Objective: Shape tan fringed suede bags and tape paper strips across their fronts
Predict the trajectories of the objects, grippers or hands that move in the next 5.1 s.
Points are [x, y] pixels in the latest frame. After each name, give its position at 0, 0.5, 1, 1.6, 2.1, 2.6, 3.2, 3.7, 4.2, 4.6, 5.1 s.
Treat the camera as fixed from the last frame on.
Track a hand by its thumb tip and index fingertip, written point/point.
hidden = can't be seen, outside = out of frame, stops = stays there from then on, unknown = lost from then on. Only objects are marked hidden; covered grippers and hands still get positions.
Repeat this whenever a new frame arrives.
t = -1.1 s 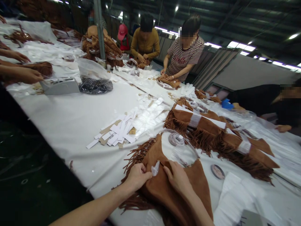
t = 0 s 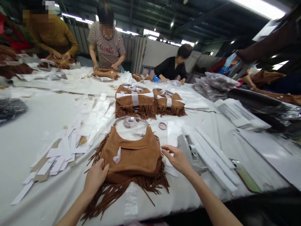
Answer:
left hand: [106, 164]/[103, 168] [109, 161]/[102, 165] [158, 167]/[154, 167] [157, 161]/[151, 164] [157, 161]/[152, 165] [148, 162]/[150, 162] [142, 165]/[143, 162] [135, 168]/[136, 157] [106, 190]/[104, 184] [97, 191]/[98, 193] [119, 196]/[122, 181]
right hand: [162, 150]/[159, 147] [159, 165]/[159, 170] [161, 166]/[159, 171] [161, 164]/[157, 166] [157, 163]/[157, 169] [156, 163]/[156, 166] [163, 168]/[163, 162] [150, 182]/[151, 173] [149, 183]/[147, 179] [157, 187]/[148, 182] [147, 186]/[145, 178]

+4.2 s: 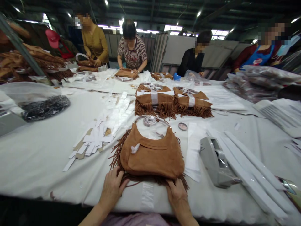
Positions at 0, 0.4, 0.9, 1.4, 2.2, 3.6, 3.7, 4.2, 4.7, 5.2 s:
left hand: [127, 179]/[125, 173] [120, 178]/[120, 179] [139, 186]/[142, 173] [143, 173]/[145, 172] [139, 171]/[145, 172] [132, 172]/[141, 168] [135, 175]/[143, 170] [143, 167]/[137, 164] [145, 161]/[138, 159] [153, 173]/[158, 160]
right hand: [168, 183]/[165, 178] [176, 188]/[166, 181] [166, 184]/[165, 175] [161, 181]/[159, 176] [163, 178]/[170, 176] [161, 176]/[155, 174] [161, 177]/[154, 175] [155, 168]/[160, 168] [156, 160]/[161, 166] [161, 160]/[162, 164]

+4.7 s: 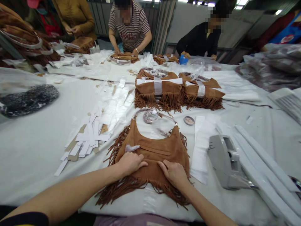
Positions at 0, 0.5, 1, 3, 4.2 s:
long white folded paper strip: hidden hidden hidden [251, 164] [207, 157]
left hand: [147, 163]/[139, 160] [157, 178]/[163, 163] [152, 169]/[157, 162] unknown
right hand: [159, 162]/[164, 167] [165, 162]/[166, 166] [156, 151]/[154, 148] [254, 171]/[256, 172] [220, 171]/[221, 157]

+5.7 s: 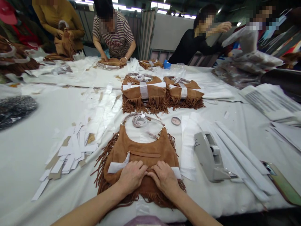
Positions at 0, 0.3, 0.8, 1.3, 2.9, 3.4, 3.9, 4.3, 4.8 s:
translucent white paper band: [143, 208] [143, 208] [148, 134] [145, 125] hidden hidden [143, 160] [142, 165] [142, 166]
left hand: [145, 170]/[145, 170] [144, 170]/[148, 166] [143, 177]/[148, 170] [143, 176]/[148, 170] unknown
right hand: [149, 171]/[153, 172] [152, 166]/[153, 170] [147, 126]/[150, 125] [143, 120]/[145, 123] unknown

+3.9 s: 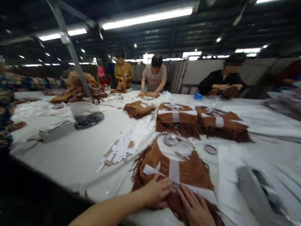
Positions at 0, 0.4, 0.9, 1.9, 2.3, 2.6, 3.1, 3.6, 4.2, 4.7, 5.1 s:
translucent white paper band: [174, 173] [173, 178] [174, 179] [173, 178] [173, 180] [174, 178] [174, 173] [176, 175] [176, 179] stops
left hand: [170, 208]/[174, 191] [165, 207]/[173, 193] [171, 209]/[174, 191] [165, 204]/[171, 196] [169, 197]/[170, 191] [169, 188]/[173, 179] [174, 194]/[179, 188] [179, 218]/[181, 195] [179, 217]/[183, 199] stops
right hand: [192, 209]/[181, 193] outside outside [174, 222]/[165, 221] [177, 184]/[176, 192] [176, 182]/[178, 187] [177, 181]/[178, 186] [181, 177]/[182, 177] outside outside outside

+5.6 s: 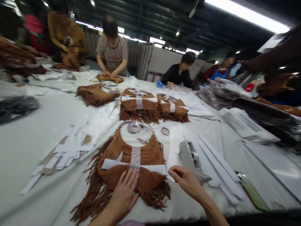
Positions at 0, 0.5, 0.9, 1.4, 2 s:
piece of clear tape: [170, 178] [130, 164] [133, 164] [133, 165] hidden
left hand: [134, 190]/[138, 174] [136, 189]/[138, 172] [134, 189]/[138, 173] [136, 200]/[137, 179] [137, 198]/[138, 179]
right hand: [169, 170]/[169, 177] [135, 163]/[133, 165] [134, 164]/[132, 156] [136, 147]/[137, 151] [125, 163]/[127, 150]

